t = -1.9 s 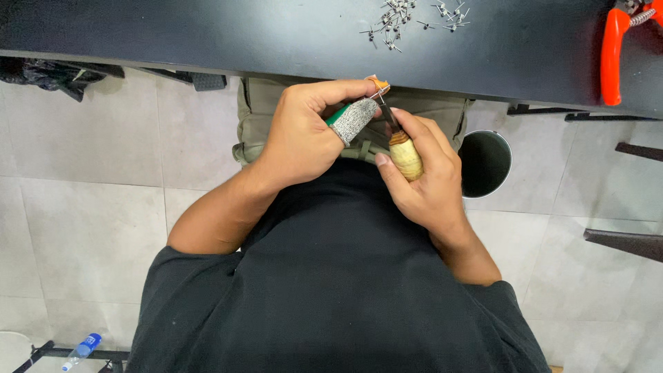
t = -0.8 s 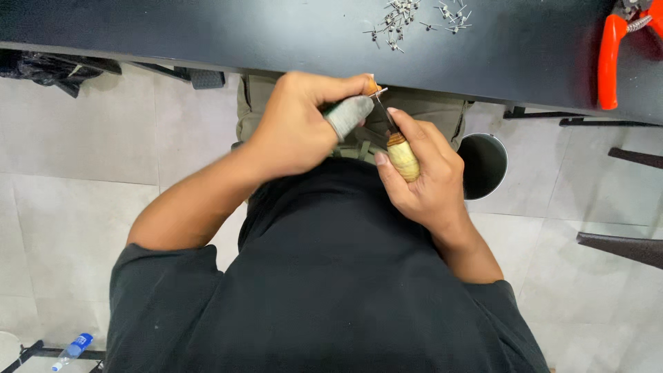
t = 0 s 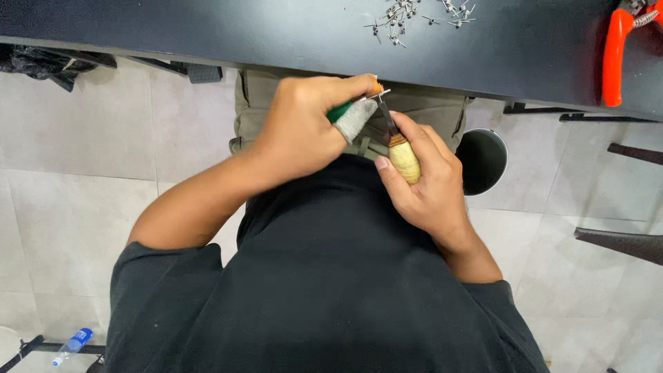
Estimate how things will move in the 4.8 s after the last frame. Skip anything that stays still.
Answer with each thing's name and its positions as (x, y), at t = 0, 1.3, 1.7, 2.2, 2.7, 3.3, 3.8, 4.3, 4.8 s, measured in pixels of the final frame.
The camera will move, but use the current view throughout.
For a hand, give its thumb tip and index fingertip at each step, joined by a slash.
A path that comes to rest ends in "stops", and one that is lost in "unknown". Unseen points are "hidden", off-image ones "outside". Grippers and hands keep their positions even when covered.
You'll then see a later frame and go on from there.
pliers with cream padded handles: (400, 146) (407, 147) (400, 150) (395, 150) (429, 172) (423, 195) (450, 144) (403, 153) (392, 153)
green-handled pliers: (338, 112) hidden (341, 131) hidden hidden (350, 196) (348, 129) (337, 104) (334, 107)
small metal wire piece: (380, 94) (385, 101) (370, 109) (371, 106) (366, 143) (358, 203) (378, 103) (385, 99) (378, 102)
left hand: (353, 114)/(378, 87) (352, 115)/(375, 106) (361, 119)/(361, 90) (358, 116)/(368, 101) (356, 183)/(356, 172) (355, 203)/(352, 191) (368, 101)/(387, 82) (372, 116)/(385, 102) (361, 115)/(381, 97)
right hand: (382, 156)/(392, 115) (388, 160)/(396, 116) (384, 161)/(389, 122) (383, 158)/(387, 121) (425, 165)/(414, 155) (418, 174)/(394, 182) (419, 153)/(444, 108) (382, 166)/(397, 118) (374, 166)/(387, 119)

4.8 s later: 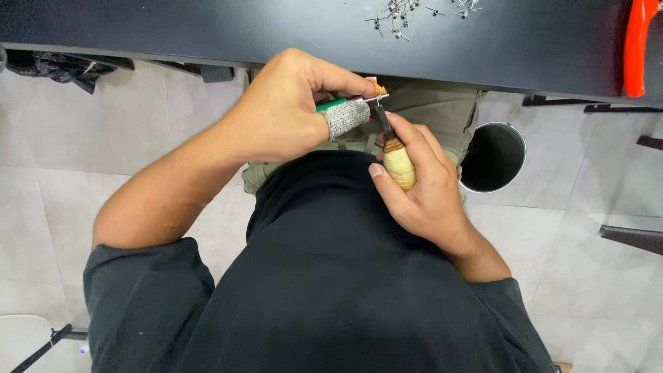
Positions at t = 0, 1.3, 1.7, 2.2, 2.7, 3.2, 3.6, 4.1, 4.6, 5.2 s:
pliers with cream padded handles: (395, 150) (399, 152) (393, 152) (395, 150) (385, 156) (392, 148) (426, 178) (425, 189) (577, 66) outside
green-handled pliers: (333, 105) hidden hidden hidden (334, 151) (325, 142) (332, 163) (344, 195) (292, 80) outside
small metal wire piece: (378, 98) (378, 100) (374, 105) (367, 103) (362, 111) (358, 117) (356, 190) (355, 200) hidden hidden
left hand: (361, 112)/(381, 93) (341, 116)/(366, 100) (338, 116)/(363, 111) (334, 113)/(356, 111) (349, 120)/(352, 121) (348, 120)/(349, 113) (348, 189)/(343, 188) (352, 200)/(351, 182) (305, 81)/(302, 54) outside
right hand: (377, 164)/(389, 116) (382, 167)/(389, 118) (379, 168)/(385, 119) (382, 166)/(385, 116) (378, 169)/(371, 128) (396, 153)/(384, 119) (415, 168)/(401, 166) (410, 169)/(392, 175) (511, 69)/outside (463, 4)/outside

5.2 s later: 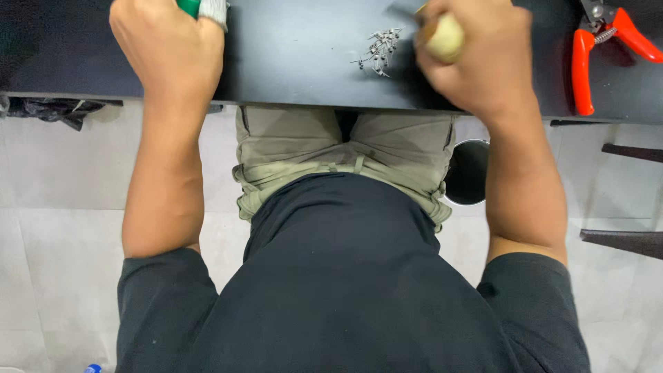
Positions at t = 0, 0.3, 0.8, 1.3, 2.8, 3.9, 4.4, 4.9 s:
pliers with cream padded handles: (435, 29) (539, 55) (466, 132) (404, 150) (389, 161) (396, 160) (394, 161) (389, 164)
green-handled pliers: (189, 6) (307, 100) (322, 121) (335, 138) (326, 139) (340, 141) (334, 143) hidden
small metal wire piece: hidden hidden (406, 152) (373, 119) (366, 117) (370, 116) (364, 124) (362, 124)
left hand: (189, 25)/(167, 28) (321, 84)/(337, 55) (383, 155)/(410, 148) (367, 132)/(378, 114) (354, 127)/(370, 114) (353, 126)/(365, 117) (349, 131)/(357, 116) (354, 136)/(359, 121)
right hand: (430, 42)/(430, 32) (494, 65)/(527, 30) (411, 145)/(441, 121) (387, 161)/(410, 108) (374, 167)/(380, 130) (380, 171)/(384, 131) (379, 173)/(382, 134) (381, 169)/(381, 136)

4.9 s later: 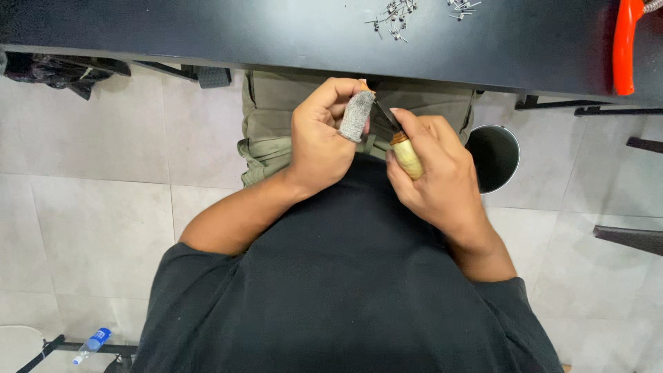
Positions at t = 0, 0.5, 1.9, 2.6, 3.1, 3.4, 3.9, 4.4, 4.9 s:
pliers with cream padded handles: (401, 143) (432, 148) (496, 16) (507, 81) (439, 112) (417, 140) (411, 141) stops
green-handled pliers: hidden hidden outside (286, 55) (358, 117) (349, 108) (354, 113) (352, 110) (349, 107)
small metal wire piece: hidden hidden hidden hidden (405, 101) (390, 83) (391, 90) (393, 83) (389, 88)
left hand: (365, 111)/(371, 95) (355, 159)/(349, 152) outside (396, 118)/(417, 106) (390, 116)/(410, 95) (382, 104)/(391, 83) (372, 100)/(390, 83) (353, 90)/(387, 79) (376, 98)/(391, 83)
right hand: (392, 149)/(394, 112) (428, 144)/(417, 136) (479, 31)/(490, 13) (445, 100)/(476, 65) (404, 132)/(447, 68) (387, 150)/(408, 105) (391, 149)/(402, 108) stops

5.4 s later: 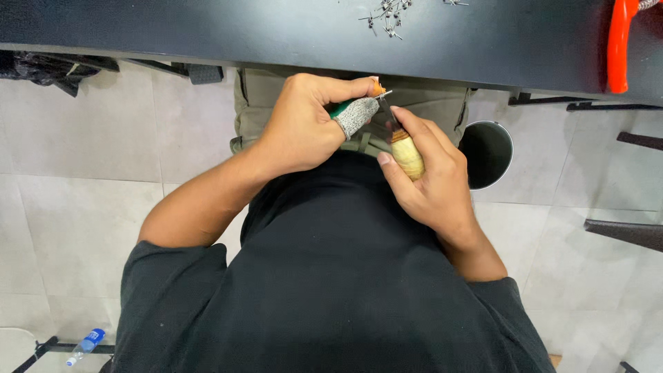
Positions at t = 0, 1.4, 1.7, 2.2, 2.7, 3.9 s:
pliers with cream padded handles: (402, 142) (399, 147) (396, 145) (428, 169) (421, 184) outside
green-handled pliers: (340, 108) (352, 139) (351, 147) (349, 164) (347, 186) outside
small metal wire piece: (383, 95) (371, 106) (368, 123) (362, 156) (354, 196) hidden
left hand: (370, 107)/(383, 86) (366, 104)/(371, 99) (362, 107)/(366, 95) (354, 183)/(350, 179) (351, 194)/(343, 188) outside
right hand: (384, 153)/(394, 111) (384, 156)/(388, 118) (393, 147)/(391, 112) (410, 170)/(404, 159) (405, 168)/(391, 171) outside

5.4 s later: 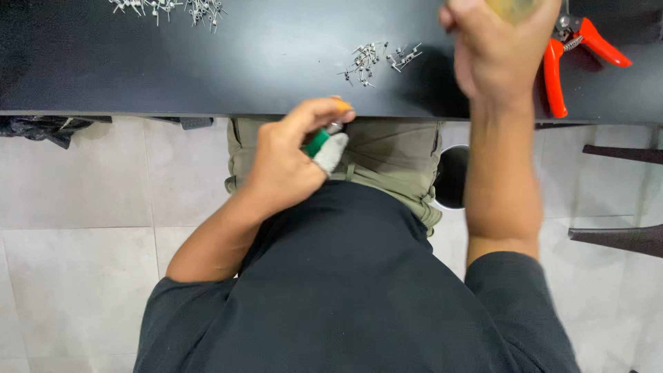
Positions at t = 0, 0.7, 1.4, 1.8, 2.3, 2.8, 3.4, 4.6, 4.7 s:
pliers with cream padded handles: (513, 7) (447, 145) (383, 172) (379, 171) (376, 169) (378, 169) (377, 171) stops
green-handled pliers: (317, 142) (319, 145) (320, 148) (321, 151) hidden hidden (317, 146) (330, 173) (331, 173)
small metal wire piece: hidden (394, 156) (353, 125) (355, 130) (350, 130) (355, 127) (352, 129) (346, 143) (347, 143)
left hand: (339, 139)/(345, 111) (359, 157)/(389, 151) (350, 143)/(357, 126) (351, 144)/(356, 130) (346, 138)/(357, 123) (326, 138)/(350, 124) (345, 141)/(353, 122) (342, 141)/(345, 140) (343, 144)/(348, 137)
right hand: outside (393, 156)/(418, 135) (358, 184)/(374, 142) (361, 180)/(368, 142) (361, 175)/(365, 141) (363, 176)/(368, 142) (362, 180)/(365, 144) (366, 185)/(365, 152) (367, 184)/(365, 151)

